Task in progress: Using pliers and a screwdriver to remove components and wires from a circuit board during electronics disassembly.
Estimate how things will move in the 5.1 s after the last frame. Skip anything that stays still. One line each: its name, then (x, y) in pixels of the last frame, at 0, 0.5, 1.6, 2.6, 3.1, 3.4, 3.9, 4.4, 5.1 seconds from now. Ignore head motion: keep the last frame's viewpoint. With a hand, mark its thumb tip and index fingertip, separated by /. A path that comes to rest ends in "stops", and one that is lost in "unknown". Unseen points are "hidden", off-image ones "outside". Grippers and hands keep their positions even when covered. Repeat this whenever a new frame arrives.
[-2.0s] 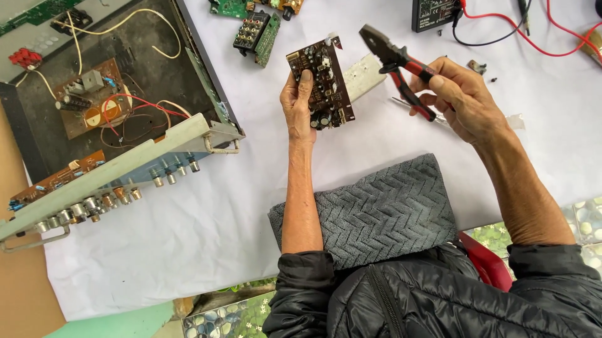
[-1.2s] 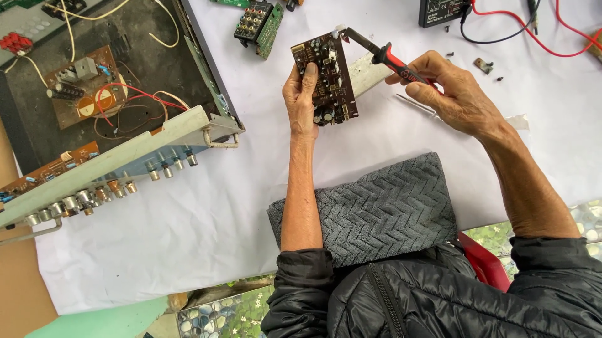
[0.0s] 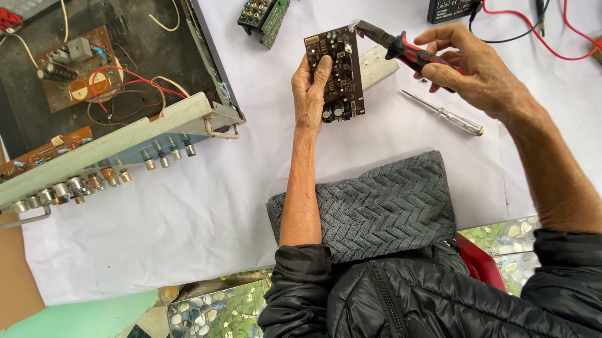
brown and green circuit board: (335, 74) (341, 78) (328, 75) (299, 50) (296, 51) (298, 47) (303, 49) (312, 50) (329, 57)
red and black pliers: (406, 52) (410, 55) (394, 55) (359, 69) (350, 53) (357, 45) (371, 23) (350, 26) (374, 28)
left hand: (326, 59)/(332, 48) (336, 62)/(341, 56) (314, 60)/(321, 66) (334, 63)/(275, 36) (326, 60)/(271, 37) (325, 61)/(276, 32) (304, 62)/(309, 41) (311, 65)/(323, 41) (322, 73)/(342, 55)
right hand: (423, 72)/(418, 49) (418, 88)/(405, 74) (407, 89)/(394, 63) (368, 103)/(365, 69) (367, 86)/(370, 55) (367, 85)/(377, 62) (375, 59)/(390, 45) (355, 63)/(369, 42) (383, 62)/(393, 37)

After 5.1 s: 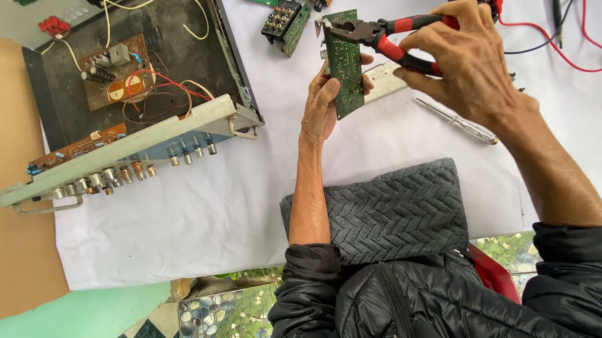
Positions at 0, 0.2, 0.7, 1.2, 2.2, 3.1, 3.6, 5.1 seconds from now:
brown and green circuit board: (344, 64) (344, 64) (346, 63) (356, 72) (361, 68) (360, 71) (362, 70) (371, 72)
red and black pliers: (388, 38) (388, 38) (385, 42) (395, 57) (403, 66) (416, 49) (406, 52) (427, 60)
left hand: (337, 78)/(357, 62) (338, 79)/(357, 59) (344, 78)/(357, 57) (346, 85)/(369, 66) (349, 85)/(373, 65) (352, 82)/(372, 67) (355, 81)/(374, 64) (370, 87)/(379, 67)
right hand: (396, 69)/(405, 46) (391, 56)/(405, 51) (384, 64)/(399, 51) (412, 72)/(416, 78) (427, 64)/(414, 89) (417, 89)/(423, 67) (412, 91)/(415, 69) (444, 86)/(442, 85)

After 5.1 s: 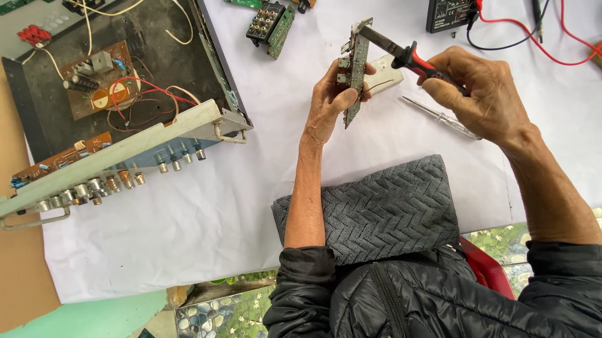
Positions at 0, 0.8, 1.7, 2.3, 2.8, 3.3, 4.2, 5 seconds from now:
brown and green circuit board: (357, 73) (357, 77) (360, 79) (349, 73) (356, 76) (366, 85) (360, 76) (360, 71)
red and black pliers: (411, 60) (397, 85) (407, 100) (394, 135) (393, 141) stops
left hand: (356, 88)/(365, 67) (347, 93)/(366, 69) (351, 96)/(369, 68) (339, 86)/(361, 66) (348, 93)/(367, 72) (351, 99)/(377, 81) (348, 85)/(378, 76) (350, 82)/(374, 77)
right hand: (429, 85)/(427, 83) (427, 88)/(404, 101) (431, 116)/(418, 124) (403, 155)/(401, 135) (366, 42)/(370, 24) (369, 36)/(372, 33) (358, 21)/(367, 22) (360, 7)/(368, 16)

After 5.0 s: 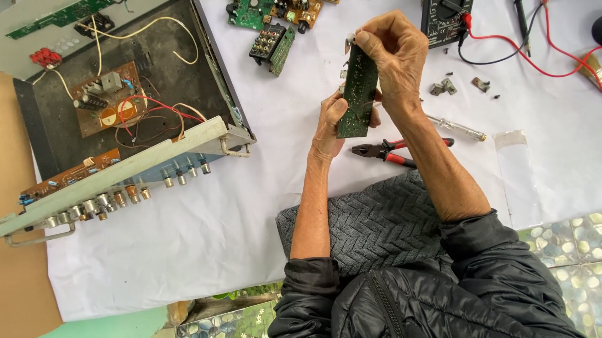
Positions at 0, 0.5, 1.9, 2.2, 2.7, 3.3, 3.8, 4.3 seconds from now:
brown and green circuit board: (358, 89) (357, 89) (347, 86) (342, 85) (340, 85) (334, 84) (338, 79) (369, 74)
left hand: (349, 99)/(372, 94) (346, 99)/(373, 96) (337, 95)/(360, 98) (332, 95)/(356, 95) (329, 95)/(352, 95) (334, 96)/(343, 79) (353, 94)/(337, 65) (341, 92)/(338, 64)
right hand: (357, 31)/(365, 39) (354, 28)/(363, 37) (341, 21)/(346, 30) (336, 20)/(341, 28) (331, 18)/(337, 29) (348, 28)/(348, 23) (330, 63)/(341, 35) (385, 37)/(386, 27)

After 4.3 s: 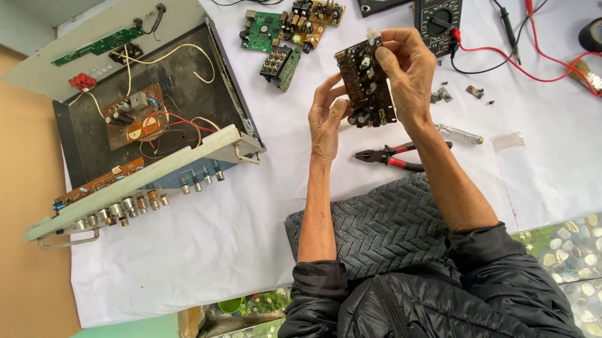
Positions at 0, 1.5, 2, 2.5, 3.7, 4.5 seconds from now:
brown and green circuit board: (367, 83) hidden hidden (533, 174) (298, 85) (317, 88)
clear-handled screwdriver: (448, 131) (448, 131) (448, 131) (448, 131) (448, 131) (446, 117)
left hand: (342, 100)/(339, 76) (397, 249)/(390, 196) (392, 246)/(389, 216) (379, 231)/(372, 214) (286, 97)/(289, 83) (313, 96)/(301, 79)

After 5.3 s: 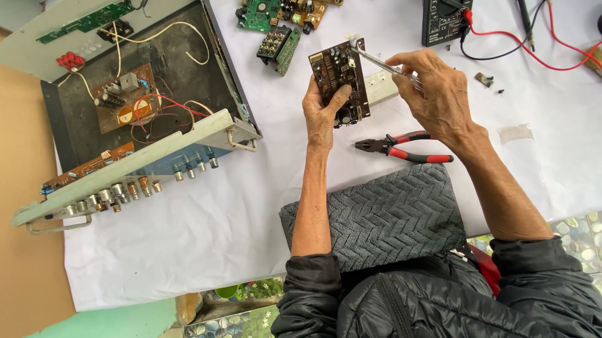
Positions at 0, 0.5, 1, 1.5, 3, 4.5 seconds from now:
brown and green circuit board: (340, 83) (341, 82) (339, 85) (340, 87) (335, 90) (352, 95)
clear-handled screwdriver: (390, 69) (389, 69) (381, 71) (381, 72) (369, 71) (394, 32)
left hand: (348, 87)/(337, 68) (349, 86)/(341, 69) (349, 85)/(341, 71) (348, 86)/(341, 72) (336, 86)/(331, 75) (364, 97)/(356, 82)
right hand: (396, 75)/(389, 63) (397, 76)/(391, 64) (384, 80)/(379, 65) (387, 80)/(379, 65) (373, 76)/(366, 65) (374, 48)/(381, 54)

